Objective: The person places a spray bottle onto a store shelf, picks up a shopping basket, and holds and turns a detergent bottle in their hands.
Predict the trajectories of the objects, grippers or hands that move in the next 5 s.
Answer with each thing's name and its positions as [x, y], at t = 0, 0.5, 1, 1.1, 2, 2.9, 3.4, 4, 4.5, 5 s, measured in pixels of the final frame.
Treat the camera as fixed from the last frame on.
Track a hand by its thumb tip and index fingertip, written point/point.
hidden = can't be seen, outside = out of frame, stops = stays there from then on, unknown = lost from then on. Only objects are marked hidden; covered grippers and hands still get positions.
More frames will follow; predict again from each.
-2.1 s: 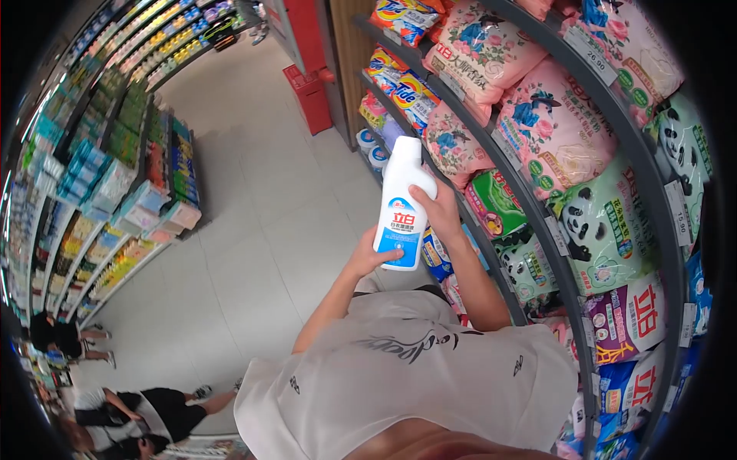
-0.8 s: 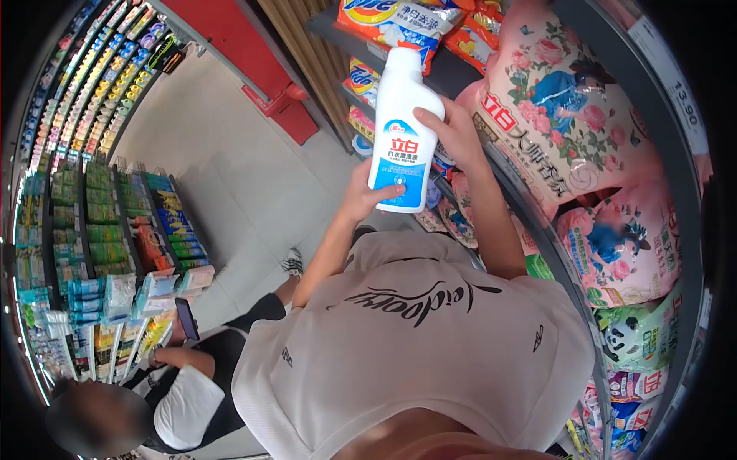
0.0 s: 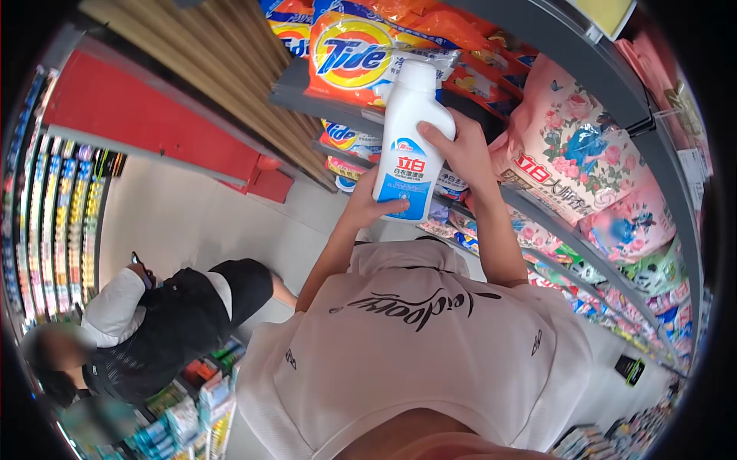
white detergent bottle with blue label: [412, 145] [411, 131] [450, 169] [474, 197] [564, 346] [593, 385] [631, 376] [632, 379] [629, 401] [633, 400]
left hand: [407, 207]/[404, 169] [393, 185]/[402, 158] [408, 215]/[431, 185] [427, 231]/[452, 205] unknown
right hand: [420, 129]/[429, 120] [421, 116]/[433, 115] [426, 197]/[441, 177] [445, 220]/[458, 201] [544, 357]/[556, 341] [583, 391]/[589, 381] [624, 381]/[626, 372] [628, 386]/[629, 379] [625, 408]/[627, 401] [630, 405]/[631, 400]

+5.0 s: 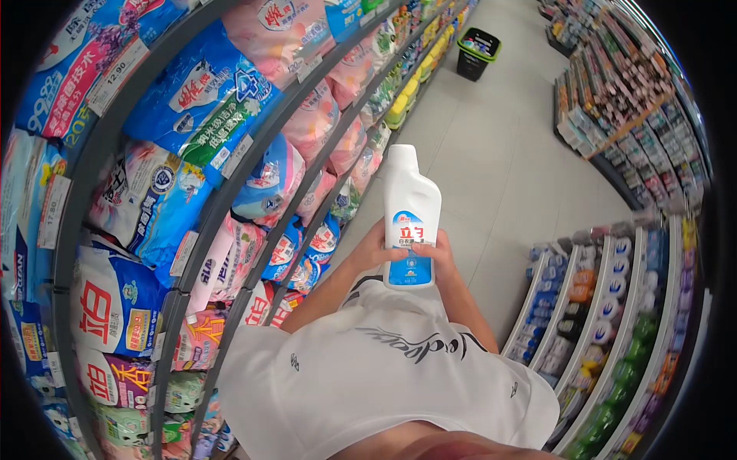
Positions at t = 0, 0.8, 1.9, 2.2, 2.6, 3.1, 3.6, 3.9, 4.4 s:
white detergent bottle with blue label: [410, 216] [407, 105] [426, 60] [429, 62] [440, 67] [449, 61] stops
left hand: [405, 253]/[407, 216] [415, 125]/[407, 111] [442, 68]/[425, 63] [446, 68]/[428, 66] [455, 73]/[437, 71] [466, 68]/[446, 64] stops
right hand: [414, 248]/[405, 233] [421, 120]/[409, 119] [442, 65]/[431, 70] [446, 65]/[434, 71] [458, 71]/[444, 74] [466, 68]/[452, 68] [467, 68]/[453, 68] unknown

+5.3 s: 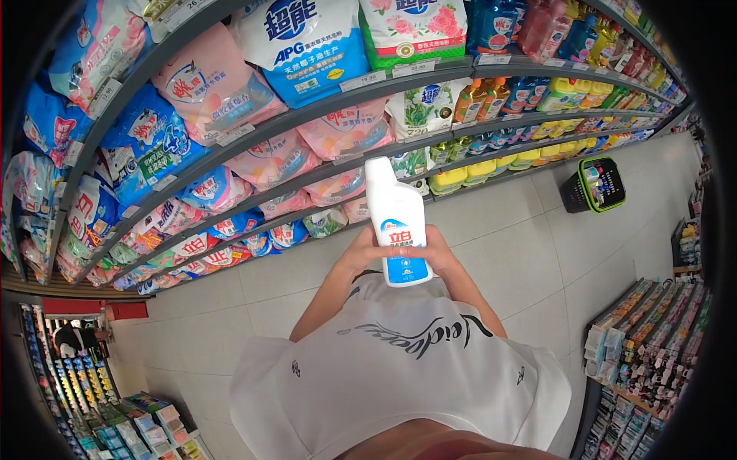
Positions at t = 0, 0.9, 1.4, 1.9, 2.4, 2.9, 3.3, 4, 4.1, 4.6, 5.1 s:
white detergent bottle with blue label: [397, 223] [400, 219] [400, 216] [403, 214] [404, 214] [403, 218] [403, 222] [422, 207] [431, 204] [455, 160] [522, 127]
left hand: [400, 251]/[404, 224] [402, 246]/[404, 217] [401, 244]/[403, 213] [402, 240]/[404, 209] [403, 240]/[406, 210] [402, 247]/[407, 216] [403, 248]/[406, 220] [427, 246]/[422, 215] [433, 243]/[430, 213] [459, 192]/[455, 171] [526, 150]/[519, 135]

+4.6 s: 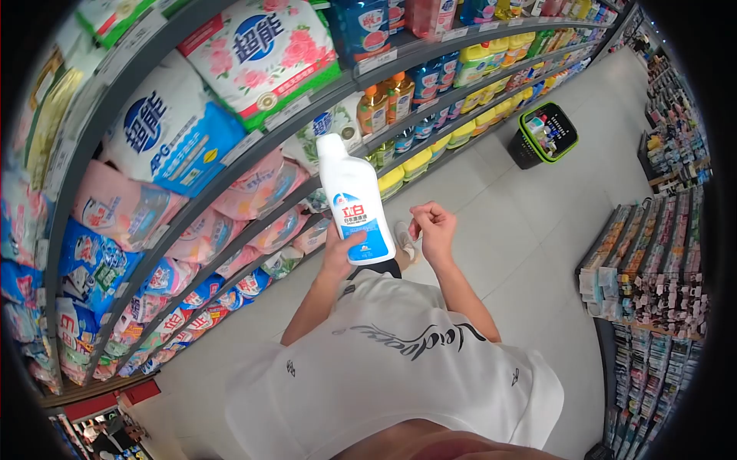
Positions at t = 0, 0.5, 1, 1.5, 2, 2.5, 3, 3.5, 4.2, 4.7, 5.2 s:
white detergent bottle with blue label: [354, 200] [426, 128] [448, 101] [453, 96] [449, 92] [441, 89] [449, 96] [463, 90] [458, 92] [448, 99] [451, 90]
left hand: [365, 234]/[359, 210] [434, 157]/[426, 137] [458, 128]/[450, 112] [462, 122]/[452, 107] [462, 117]/[448, 102] [458, 115]/[439, 98] [463, 123]/[442, 100] [467, 132]/[448, 105] [459, 134]/[441, 108] stops
right hand: [418, 207]/[413, 213] [463, 132]/[456, 136] [480, 114]/[476, 118] [479, 106]/[480, 117] [469, 103]/[472, 106] [464, 101]/[469, 110] [484, 75]/[484, 88] [471, 47]/[465, 41] [462, 46]/[465, 45] [471, 36]/[471, 48] [462, 52]/[464, 54]

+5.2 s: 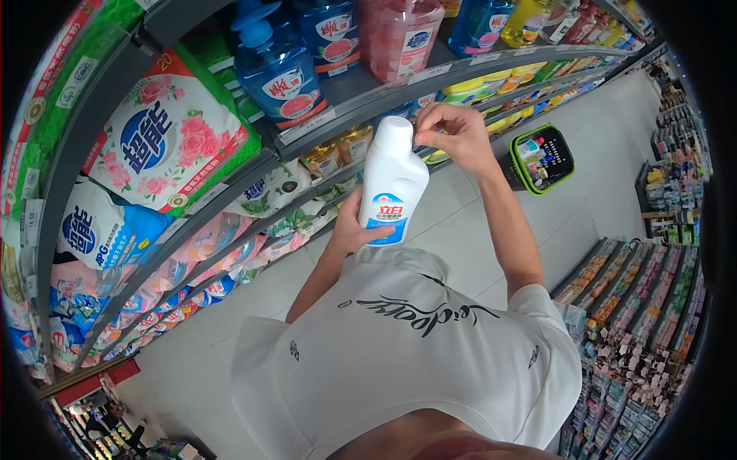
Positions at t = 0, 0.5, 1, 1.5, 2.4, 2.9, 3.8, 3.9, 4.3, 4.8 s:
white detergent bottle with blue label: [393, 184] [389, 181] [390, 166] [457, 149] [587, 155] [608, 129] [616, 119] [618, 120] [623, 130] [627, 133]
left hand: [393, 231]/[383, 187] [393, 228]/[380, 185] [403, 212]/[385, 175] [471, 188]/[453, 158] [590, 180]/[583, 160] [615, 150]/[606, 133] [625, 133]/[615, 123] [627, 134]/[618, 124] [631, 140]/[622, 134] [635, 144]/[627, 137]
right hand: [416, 134]/[420, 135] [415, 130]/[424, 129] [441, 142]/[441, 165] [500, 162]/[499, 176] [596, 196]/[595, 204] [622, 162]/[623, 169] [623, 115]/[626, 126] [624, 113]/[626, 122] [622, 119]/[624, 126] [632, 125]/[632, 128]

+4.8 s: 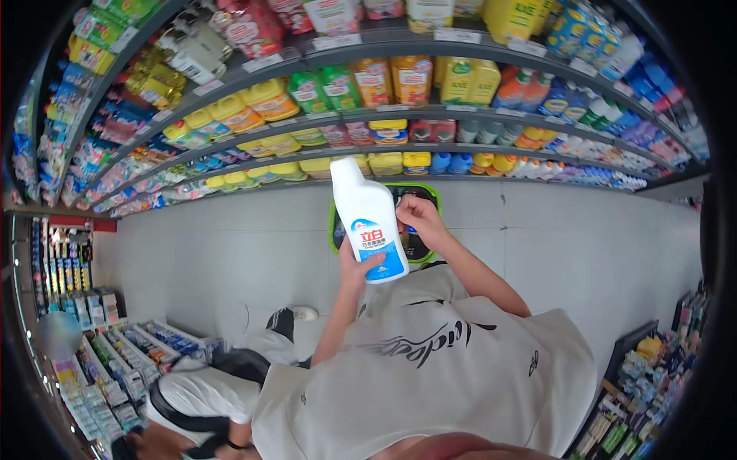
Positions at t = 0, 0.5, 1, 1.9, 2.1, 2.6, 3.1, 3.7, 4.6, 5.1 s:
white detergent bottle with blue label: [367, 222] [453, 229] [513, 191] [633, 157] [646, 154] [664, 154] [676, 167] [692, 190] [697, 169] [695, 163]
left hand: [384, 256]/[368, 230] [463, 268]/[448, 237] [526, 229]/[509, 202] [636, 179]/[629, 162] [648, 173]/[643, 158] [666, 169]/[662, 157] [676, 180]/[674, 170] [692, 201]/[690, 192] [698, 181]/[696, 170] [697, 176]/[693, 164]
right hand: [397, 210]/[401, 219] [505, 224]/[501, 245] [557, 199]/[559, 201] [644, 177]/[643, 180] [653, 173]/[650, 181] [674, 171]/[672, 176] [680, 188]/[679, 194] [694, 211]/[693, 210] [699, 185]/[698, 189] [696, 172]/[695, 171]

